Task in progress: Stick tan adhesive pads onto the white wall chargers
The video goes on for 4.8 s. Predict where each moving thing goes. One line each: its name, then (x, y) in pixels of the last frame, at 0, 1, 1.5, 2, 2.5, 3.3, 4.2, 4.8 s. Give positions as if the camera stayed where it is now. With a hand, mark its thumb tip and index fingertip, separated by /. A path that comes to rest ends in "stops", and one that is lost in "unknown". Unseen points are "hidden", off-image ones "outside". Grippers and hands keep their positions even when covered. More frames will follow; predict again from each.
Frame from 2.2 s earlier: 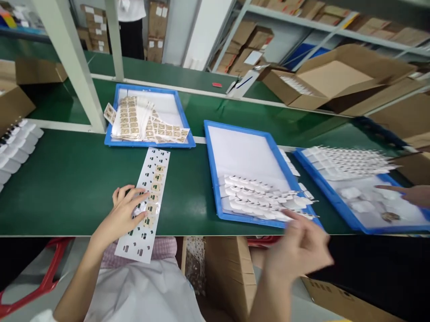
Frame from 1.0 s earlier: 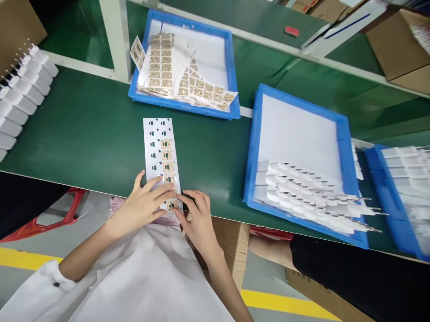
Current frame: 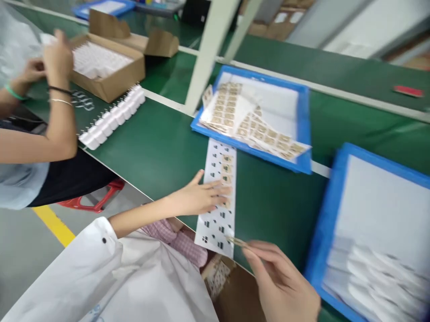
white backing sheet: (218, 195) (223, 186) stops
tan adhesive pad: (237, 241) (288, 258) (381, 320) (294, 294) (273, 280) (358, 286) (258, 259) (257, 259)
white wall charger: hidden (184, 211) (227, 245) (233, 254) (248, 269) (262, 285) (243, 260) (244, 260)
left hand: (212, 205)/(225, 201) (180, 225)/(175, 198) (246, 276)/(254, 243) (241, 277)/(253, 251) (259, 300)/(276, 274) (267, 319)/(279, 275) (249, 279)/(263, 258) (249, 277)/(264, 259)
right hand: (241, 244)/(240, 251) (260, 250)/(248, 256) (309, 288)/(287, 297) (271, 286)/(261, 304) (262, 284)/(256, 305) (346, 291)/(322, 298) (261, 275)/(256, 298) (258, 274)/(255, 296)

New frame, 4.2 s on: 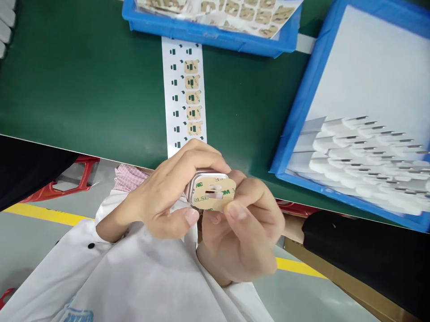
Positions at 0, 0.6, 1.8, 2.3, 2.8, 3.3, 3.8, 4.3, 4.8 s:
white backing sheet: (186, 106) (186, 106) (186, 106) (186, 106) (186, 106) (186, 106) (186, 106) (186, 106) (173, 118)
tan adhesive pad: (213, 193) (214, 192) (213, 182) (212, 178) (209, 166) (235, 158) (231, 174) hidden hidden
white wall charger: (207, 189) (209, 188) (211, 180) (211, 176) (209, 163) (233, 158) (232, 173) (365, 199) outside
left hand: (214, 210)/(233, 175) (214, 207)/(234, 176) (213, 189)/(231, 170) (206, 188)/(227, 167) (181, 183)/(215, 148) (227, 208)/(244, 137) (249, 168)/(247, 171) (274, 185)/(304, 163) (162, 119)/(161, 107)
right hand: (230, 197)/(227, 221) (227, 197)/(225, 219) (215, 188)/(217, 206) (213, 184)/(233, 169) (202, 159)/(215, 165) (220, 144)/(226, 158) (284, 164)/(224, 171) (425, 217)/(401, 197) outside

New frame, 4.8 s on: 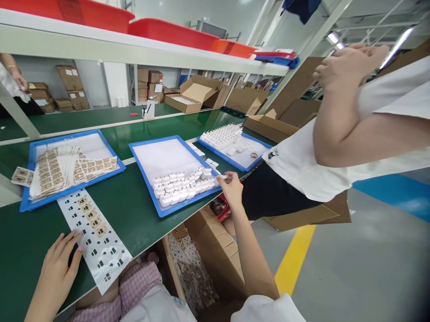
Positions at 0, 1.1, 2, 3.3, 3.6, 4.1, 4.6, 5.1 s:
white backing sheet: (93, 236) (93, 239) (97, 242) (71, 240) stops
tan adhesive pad: (101, 230) (98, 230) (111, 236) (88, 247) (106, 248) (93, 268) (93, 273) (92, 273)
white wall charger: hidden hidden hidden (73, 272) (88, 271) (81, 276) (76, 277) (79, 275)
left hand: (79, 247)/(81, 235) (100, 251)/(97, 231) (93, 254)/(82, 232) (71, 290)/(65, 271) (99, 281)/(91, 253) (85, 293)/(91, 260) (72, 299)/(92, 262) (79, 293)/(93, 261)
right hand: (216, 175)/(223, 175) (107, 233)/(102, 229) (112, 237)/(119, 238) (84, 251)/(92, 265) (100, 247)/(107, 258) (97, 265)/(105, 278) (98, 269)/(103, 284) (98, 269)/(104, 283)

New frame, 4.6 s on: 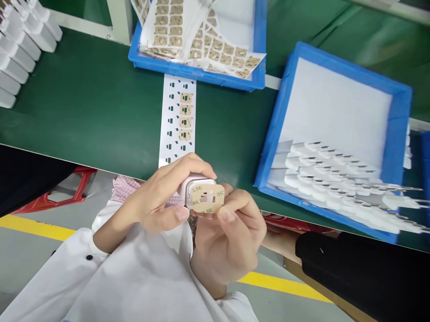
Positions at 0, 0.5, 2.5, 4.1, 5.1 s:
tan adhesive pad: (208, 198) (207, 197) (203, 187) (175, 179) hidden
white wall charger: (198, 191) (199, 191) (200, 184) (171, 177) outside
left hand: (207, 230)/(217, 187) (215, 228)/(216, 186) (209, 202)/(213, 178) (191, 191)/(182, 168) (221, 186)/(230, 166)
right hand: (222, 203)/(217, 221) (220, 202)/(219, 221) (204, 191)/(208, 204) (182, 160)/(186, 174) outside/(400, 189)

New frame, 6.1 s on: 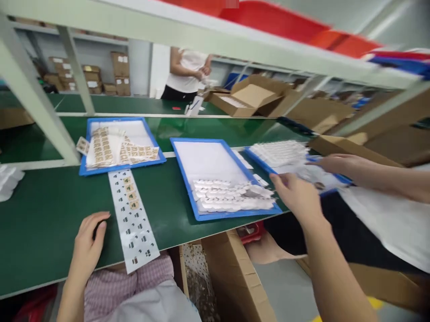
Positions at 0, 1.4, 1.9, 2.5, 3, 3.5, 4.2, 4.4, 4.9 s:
white backing sheet: (132, 217) (128, 216) (119, 214) stops
tan adhesive pad: (134, 204) (134, 204) (153, 215) (148, 229) (167, 233) (149, 249) (144, 251) stops
white wall charger: hidden hidden hidden (63, 237) (143, 250) stops
left hand: (104, 223)/(108, 218) (132, 213)/(137, 196) (41, 217)/(16, 203) (66, 243)/(61, 229) (155, 264)/(149, 234) (140, 261)/(148, 237) (143, 268)/(148, 237) stops

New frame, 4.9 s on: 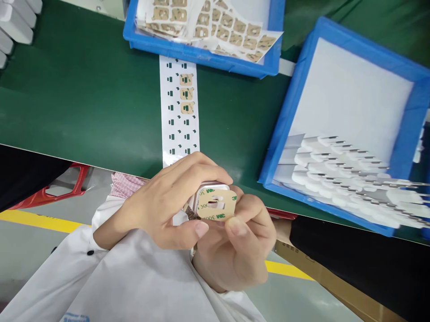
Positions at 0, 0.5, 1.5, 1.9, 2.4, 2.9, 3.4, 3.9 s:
tan adhesive pad: (216, 204) (217, 204) (213, 192) (208, 193) (203, 182) (205, 184) (207, 186) hidden
white wall charger: (210, 198) (212, 199) (212, 191) (207, 191) (203, 179) (184, 171) (208, 185) (367, 202)
left hand: (222, 236)/(236, 191) (228, 235)/(243, 192) (223, 207)/(232, 181) (206, 203)/(223, 180) (196, 200)/(210, 168) (199, 164)/(194, 168) (212, 165)/(214, 171) (212, 164)/(227, 156)
right hand: (231, 208)/(228, 233) (231, 211)/(229, 232) (219, 197)/(222, 213) (197, 192)/(217, 179) (188, 171)/(205, 176) (225, 166)/(200, 178) (253, 187)/(208, 170) outside/(367, 157)

